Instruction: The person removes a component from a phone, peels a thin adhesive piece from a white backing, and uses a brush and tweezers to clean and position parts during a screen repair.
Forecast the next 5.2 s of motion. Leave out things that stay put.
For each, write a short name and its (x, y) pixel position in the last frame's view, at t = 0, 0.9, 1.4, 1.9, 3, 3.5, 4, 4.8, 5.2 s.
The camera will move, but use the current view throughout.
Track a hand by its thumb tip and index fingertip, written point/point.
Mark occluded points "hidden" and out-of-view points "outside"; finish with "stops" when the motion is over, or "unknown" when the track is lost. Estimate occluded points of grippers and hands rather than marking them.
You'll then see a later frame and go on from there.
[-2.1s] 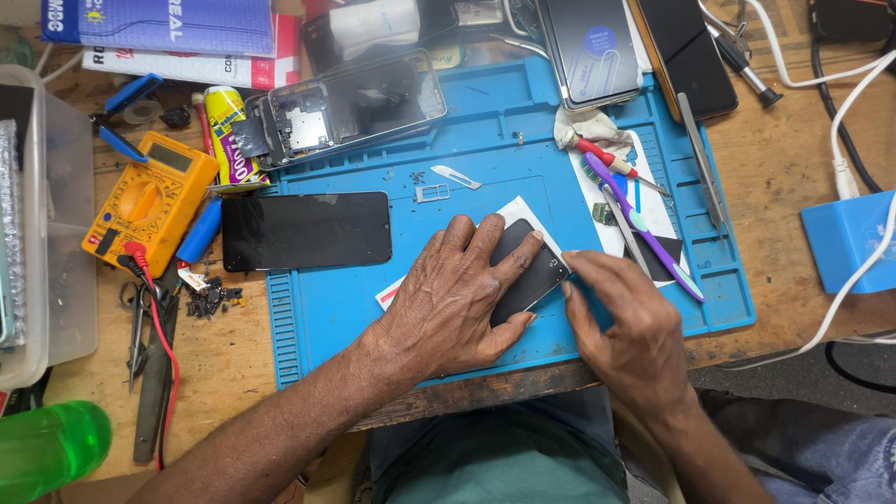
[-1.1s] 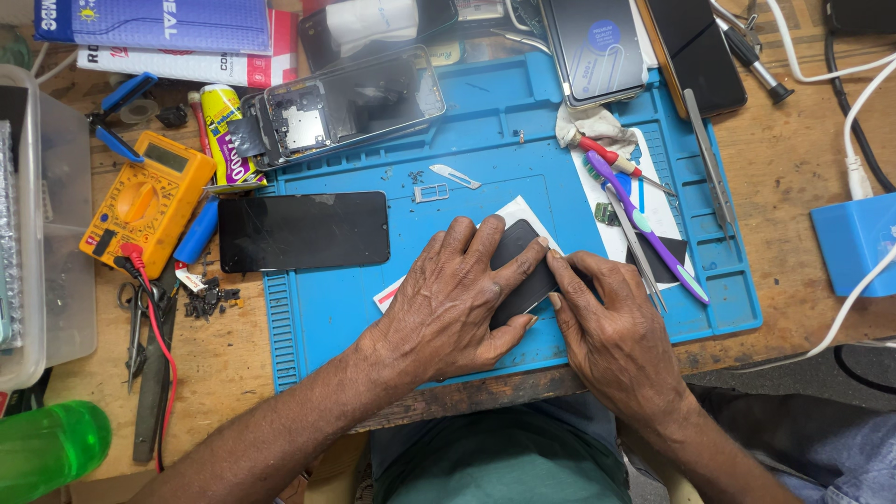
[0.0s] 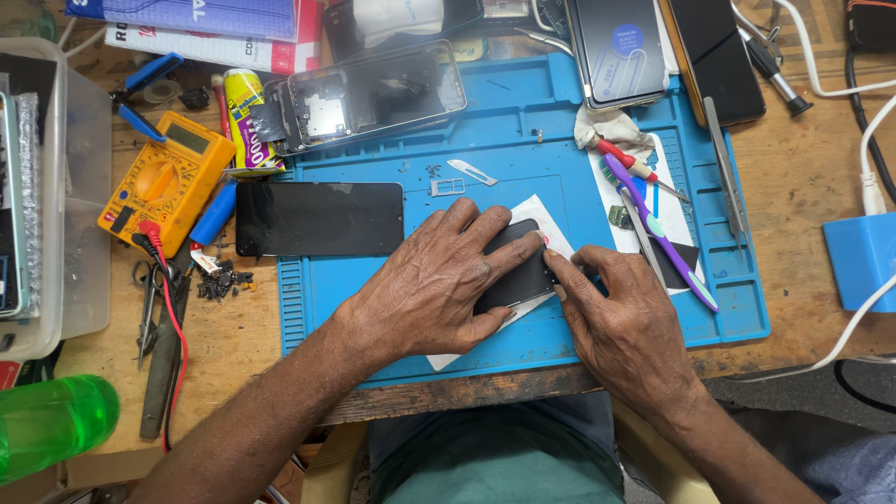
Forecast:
black phone display panel with metal frame: (512, 273) (515, 275) (503, 276) (495, 290) (480, 303) (477, 305) (489, 306) (498, 306) (498, 306)
purple toothbrush: (658, 232) (658, 232) (658, 232) (658, 232) (658, 232) (658, 232) (658, 232) (652, 211) (574, 255)
white backing sheet with red print: (529, 216) (543, 243) (549, 265) stops
long metal tweezers: (724, 165) (724, 165) (724, 165) (724, 165) (724, 165) (716, 162) (746, 182) (722, 177) (722, 177)
tiny thin black strip: hidden hidden (551, 250) hidden (535, 230) stops
left hand: (509, 320)/(533, 240) (504, 312)/(522, 227) (513, 296)/(510, 219) (529, 270)/(521, 248) (464, 249)/(518, 236) (479, 253)/(514, 233) (482, 257)/(517, 239) (484, 259)/(510, 235) (486, 263)/(504, 234)
right hand: (561, 298)/(549, 256) (575, 253)/(573, 244) (562, 265)/(571, 259) (555, 280)/(567, 270) (703, 230)/(704, 213) (720, 212)/(738, 187) (761, 237)/(781, 192) (669, 225)/(667, 190) (602, 304)/(576, 245)

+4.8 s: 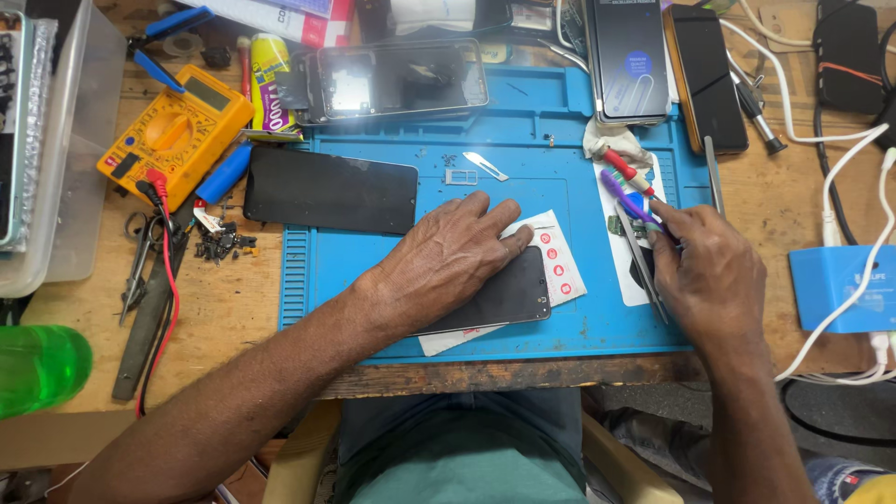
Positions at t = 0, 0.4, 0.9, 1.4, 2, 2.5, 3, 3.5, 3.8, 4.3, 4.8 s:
black phone display panel with metal frame: (493, 298) (493, 298) (493, 298) (493, 298) (493, 298) (493, 298) (493, 298) (493, 298) (493, 298) (493, 298) (479, 309)
purple toothbrush: (650, 221) (581, 253) (566, 238) (595, 231) (565, 228) (574, 231) (586, 243) (613, 251) (581, 250) (586, 233) (568, 225)
left hand: (493, 250)/(520, 230) (495, 254)/(515, 228) (494, 253)/(513, 229) (502, 260)/(515, 234) (490, 257)/(515, 231) (496, 256)/(518, 235) (488, 248)/(529, 232) (506, 270)/(534, 247) (508, 264)/(540, 248) (501, 264)/(534, 252) (500, 260)/(499, 247)
right hand: (660, 237)/(661, 205) (597, 303)/(580, 245) (608, 286)/(584, 232) (613, 289)/(582, 235) (552, 239)/(563, 228) (561, 243)/(568, 251) (573, 261)/(564, 239) (616, 257)/(609, 232) (602, 264)/(587, 239) (570, 246)/(562, 222) (553, 239)/(563, 226)

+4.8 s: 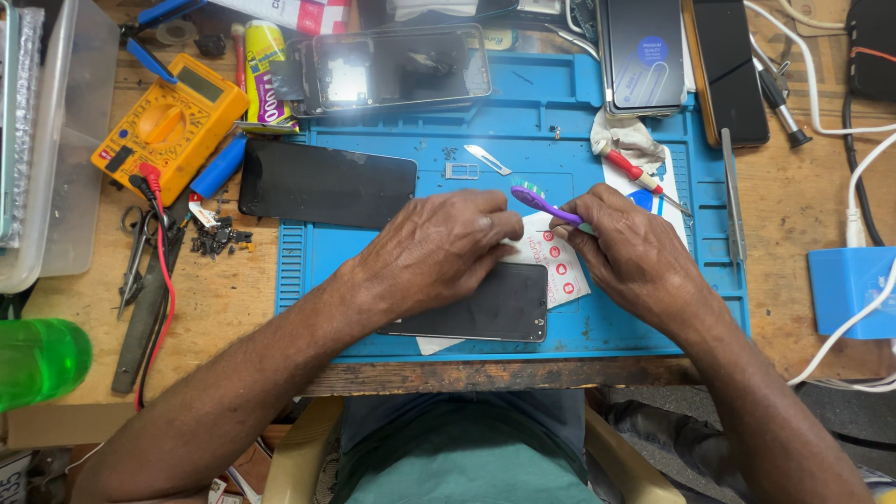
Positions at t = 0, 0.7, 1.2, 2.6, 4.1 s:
purple toothbrush: (577, 221) (568, 221) (605, 202) (606, 222) (603, 219)
left hand: (505, 256)/(505, 242) (503, 245)/(530, 229) (503, 256)/(514, 240) (497, 240)/(506, 238) (494, 256)/(513, 237)
right hand: (561, 235)/(571, 222) (560, 235)/(569, 225) (615, 244)/(608, 182) (589, 233)/(587, 203) (574, 232)/(572, 205)

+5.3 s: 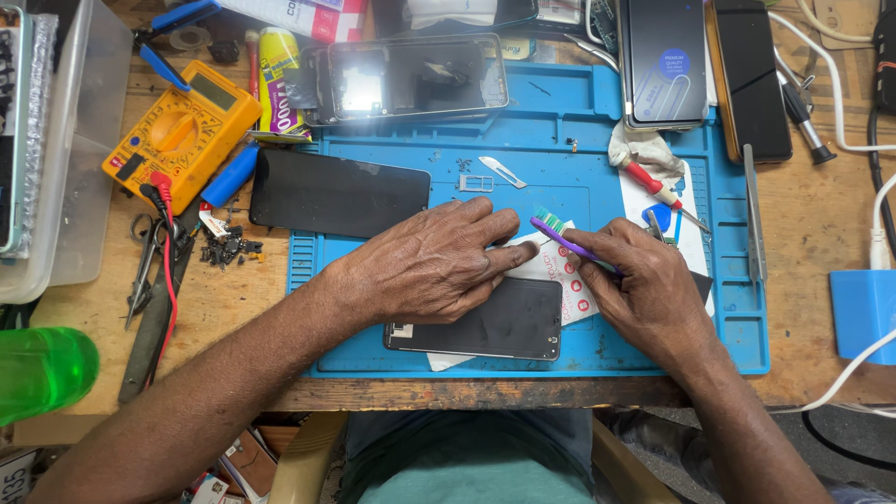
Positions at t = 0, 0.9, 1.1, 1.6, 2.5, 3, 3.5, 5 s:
purple toothbrush: (594, 258) (546, 249) (579, 222) (600, 243) (590, 221) (570, 226) (575, 221) (572, 233)
left hand: (492, 279)/(529, 247) (496, 280)/(528, 243) (501, 279)/(528, 246) (499, 282)/(527, 248) (503, 282)/(529, 247) stops
right hand: (579, 266)/(569, 235) (585, 289)/(555, 229) (605, 270)/(579, 217) (572, 249)/(578, 233) (583, 242)/(571, 200) (600, 268)/(568, 231) (603, 263)/(574, 226) (600, 263)/(578, 232)

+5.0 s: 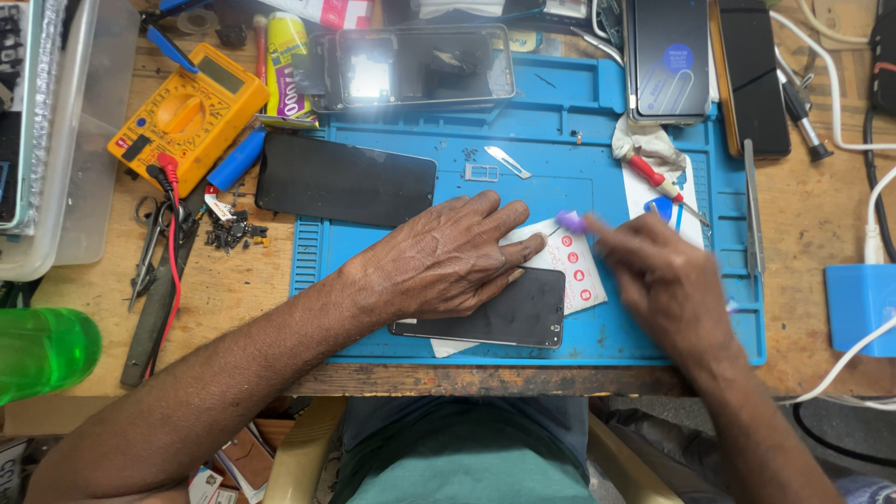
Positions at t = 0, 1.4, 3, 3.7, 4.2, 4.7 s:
purple toothbrush: (578, 225) (607, 214) (651, 169) (629, 213) (632, 195) (629, 189)
green plastic bottle: (45, 354) (45, 354) (418, 79) (515, 58) (531, 62) (548, 65)
left hand: (516, 274)/(535, 238) (514, 275)/(534, 243) (495, 96)/(440, 11) (573, 57)/outside unknown
right hand: (606, 256)/(584, 224) (585, 228)/(580, 189) (673, 73)/outside (671, 77)/(621, 40) (692, 71)/(634, 40) (704, 68)/(628, 80)

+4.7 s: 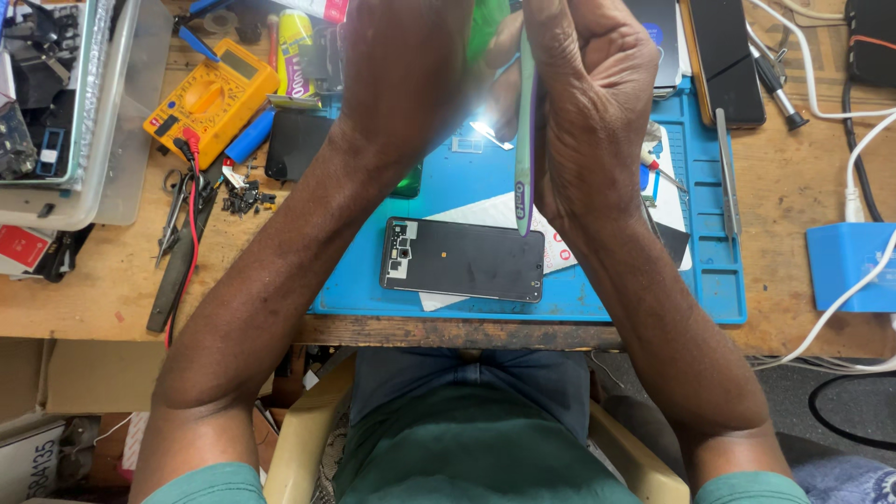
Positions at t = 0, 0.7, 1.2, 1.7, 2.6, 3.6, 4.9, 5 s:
black phone display panel with metal frame: (462, 259) (462, 259) (462, 259) (462, 259) (352, 189) stops
purple toothbrush: (526, 105) (574, 130) (578, 172) (584, 204) (590, 188) (546, 208) stops
green plastic bottle: (480, 35) (139, 153) (104, 228) stops
left hand: (517, 32)/outside (209, 162)/(138, 117) (67, 247)/(34, 247) unknown
right hand: outside/(515, 24) (552, 119)/(550, 60) (564, 162)/(563, 111) (546, 207)/(556, 204) (551, 190)/(553, 175) (561, 228)/(548, 198) (571, 232)/(552, 207) (570, 228)/(553, 202)

